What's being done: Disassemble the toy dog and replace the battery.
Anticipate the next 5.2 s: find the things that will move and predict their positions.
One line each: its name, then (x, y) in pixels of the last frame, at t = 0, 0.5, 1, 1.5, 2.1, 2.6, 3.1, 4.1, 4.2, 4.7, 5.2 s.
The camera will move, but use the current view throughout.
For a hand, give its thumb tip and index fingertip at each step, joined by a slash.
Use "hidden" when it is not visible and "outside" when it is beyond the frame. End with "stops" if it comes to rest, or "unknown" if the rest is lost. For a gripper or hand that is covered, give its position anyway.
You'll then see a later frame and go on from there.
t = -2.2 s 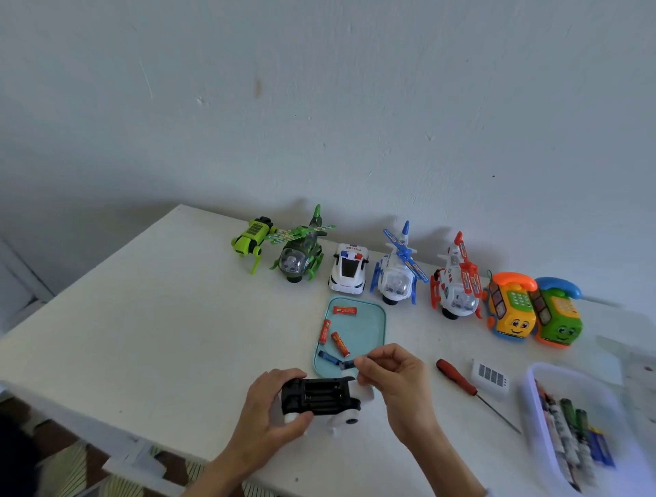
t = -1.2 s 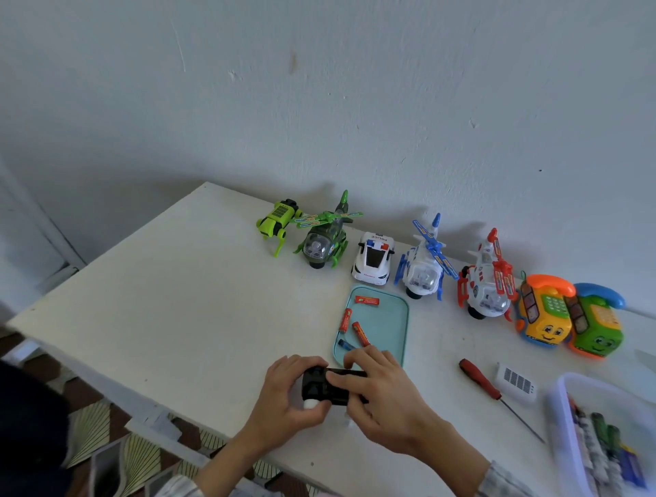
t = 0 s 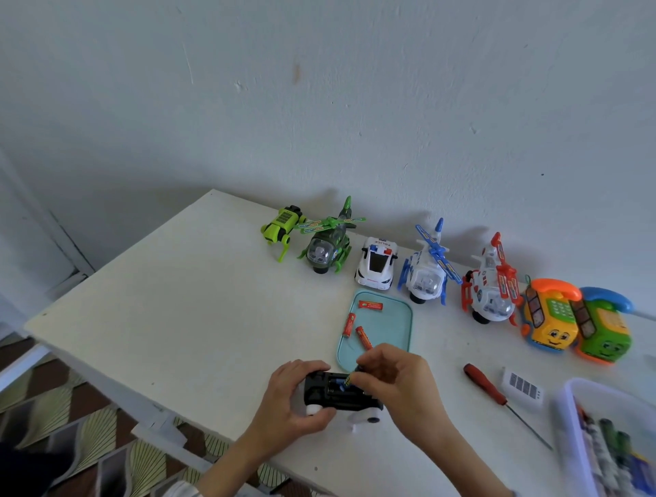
white and black toy robot dog: (342, 396) (339, 395) (338, 396) (342, 391) (398, 314) (425, 128) outside outside outside outside (299, 39)
blue battery: (339, 381) (342, 382) (344, 383) (345, 380) (392, 301) (427, 119) hidden hidden hidden hidden hidden
blue battery: (348, 380) (352, 387) (346, 391) (346, 386) (392, 306) (426, 123) hidden hidden hidden hidden hidden
white vented battery cover: (523, 387) (523, 387) (523, 387) (523, 387) (523, 269) (523, 26) outside outside outside outside (308, 20)
left hand: (332, 406)/(330, 365) (332, 405)/(329, 366) (331, 408)/(331, 372) (342, 408)/(330, 370) (392, 341)/(373, 300) (406, 144)/(398, 135) outside outside outside outside (291, 37)/(302, 11)
right hand: (351, 378)/(355, 370) (349, 387)/(347, 388) (357, 391)/(351, 379) (358, 411)/(343, 391) (514, 383)/(501, 369) (502, 90)/(495, 45) outside outside outside outside (325, 73)/(331, 42)

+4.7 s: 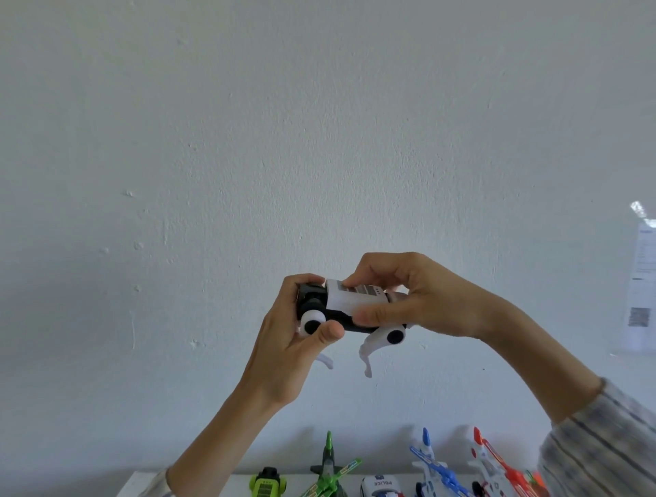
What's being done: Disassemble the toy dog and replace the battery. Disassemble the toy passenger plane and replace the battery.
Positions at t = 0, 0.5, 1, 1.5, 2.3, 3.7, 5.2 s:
white and black toy robot dog: (351, 313) (357, 364) (361, 392) (279, 490) outside outside outside
white vented battery cover: (354, 297) (364, 350) (359, 382) (278, 489) outside outside outside
left hand: (347, 319)/(331, 286) (380, 383)/(352, 340) (356, 372)/(368, 385) (282, 468)/(286, 470) (195, 495)/outside outside outside
right hand: (351, 315)/(345, 294) (359, 369)/(368, 350) (362, 383)/(360, 369) (298, 494)/(280, 436) outside outside outside

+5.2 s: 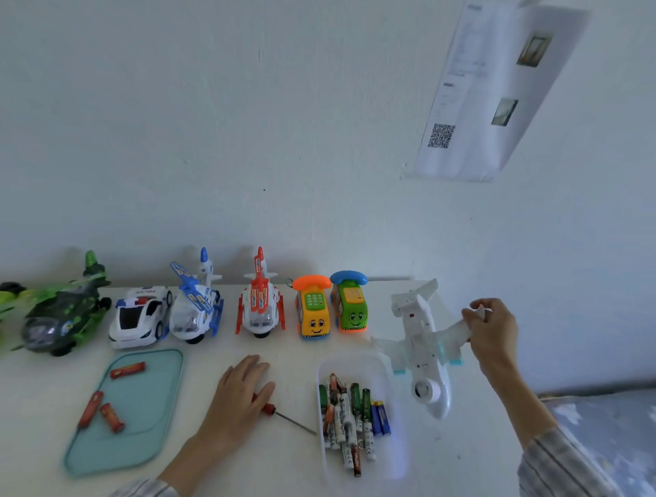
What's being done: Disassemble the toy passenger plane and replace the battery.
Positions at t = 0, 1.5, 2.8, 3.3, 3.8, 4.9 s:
white toy passenger plane: (425, 350) (3, 382) (201, 461) (209, 461) (205, 470) (204, 458)
red-handled screwdriver: (274, 411) (274, 411) (285, 343) (272, 384) (264, 394) (258, 388)
left hand: (269, 383)/(268, 362) (106, 398)/(141, 343) (227, 477)/(205, 456) (226, 469)/(210, 452) (245, 450)/(221, 439) (253, 446)/(218, 438)
right hand: (468, 312)/(470, 308) (179, 283)/(196, 269) (300, 318)/(292, 313) (269, 362)/(278, 342) (254, 378)/(260, 352) (257, 363)/(269, 358)

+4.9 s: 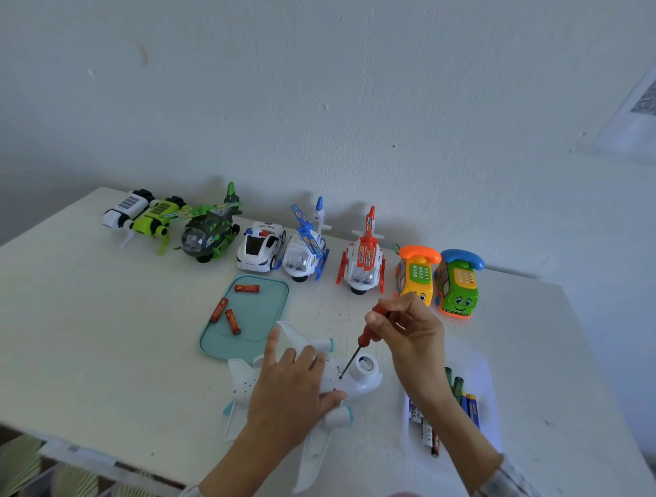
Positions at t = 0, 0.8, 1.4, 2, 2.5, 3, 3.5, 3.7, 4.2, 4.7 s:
left hand: (343, 388)/(312, 369) (343, 385)/(312, 367) (342, 387)/(314, 369) (343, 389)/(313, 377) (347, 384)/(326, 355) (350, 384)/(324, 356) (352, 388)/(323, 361) (352, 387)/(322, 358) stops
right hand: (366, 317)/(379, 316) (372, 310)/(386, 313) (372, 317)/(372, 312) (366, 313)/(376, 313) (375, 311)/(387, 313) (373, 318)/(387, 320) (385, 324)/(382, 316) (378, 320)/(387, 319) (369, 319)/(387, 325) (370, 329)/(383, 329)

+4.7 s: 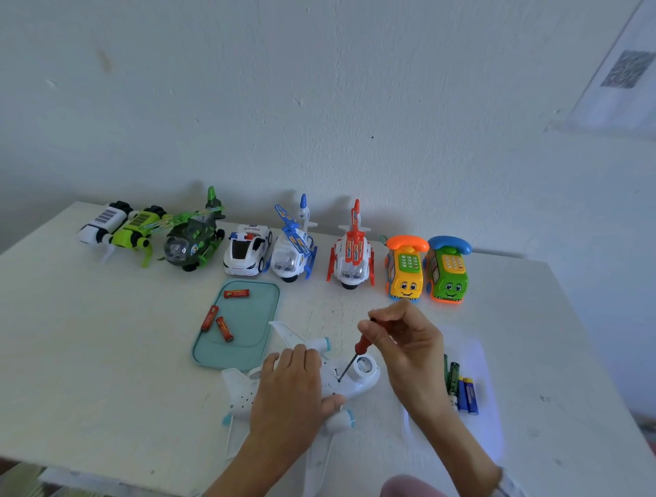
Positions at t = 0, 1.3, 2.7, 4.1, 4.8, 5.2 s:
red-handled screwdriver: (362, 346) (363, 346) (374, 352) (354, 351) (355, 345) (358, 343)
left hand: (349, 384)/(321, 355) (352, 397)/(323, 372) (349, 384)/(327, 353) (347, 384)/(325, 350) (347, 380)/(326, 346) (349, 395)/(323, 382)
right hand: (362, 325)/(374, 323) (359, 321)/(375, 320) (380, 334)/(401, 318) (353, 344)/(360, 319) (349, 336)/(365, 323) (361, 330)/(373, 320)

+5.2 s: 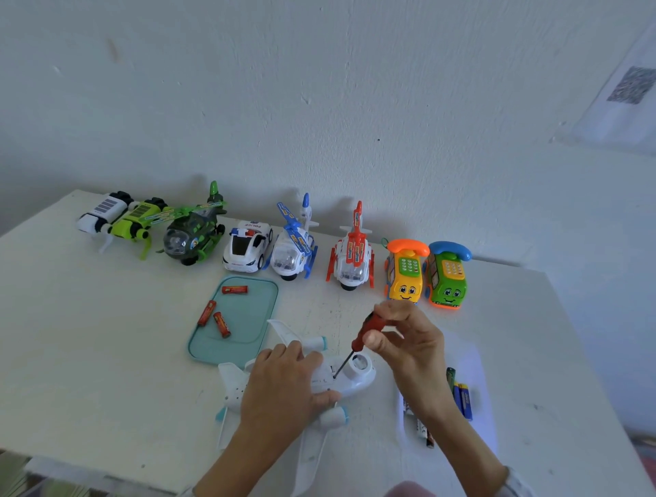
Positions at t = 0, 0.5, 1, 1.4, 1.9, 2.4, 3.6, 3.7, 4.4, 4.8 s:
white toy passenger plane: (305, 380) (305, 381) (306, 378) (307, 381) (305, 379) (325, 335) (333, 329) stops
red-handled screwdriver: (358, 344) (361, 347) (355, 342) (354, 346) (366, 354) (394, 316) (374, 298) (375, 299) (374, 300) (386, 305)
left hand: (345, 396)/(319, 382) (343, 385)/(323, 349) (345, 381)/(322, 346) (342, 383)/(320, 348) (338, 387)/(314, 355) (354, 344)/(342, 306) (344, 356)/(335, 322) (343, 357)/(335, 321) (345, 361)/(335, 328) (345, 360)/(335, 327)
right hand: (361, 331)/(373, 321) (367, 327)/(380, 324) (374, 322)/(368, 316) (368, 333)/(359, 320) (373, 342)/(382, 334) (396, 295)/(418, 297) (383, 280)/(395, 281) (391, 287)/(391, 280) (389, 289)/(396, 280) (410, 300)/(411, 288)

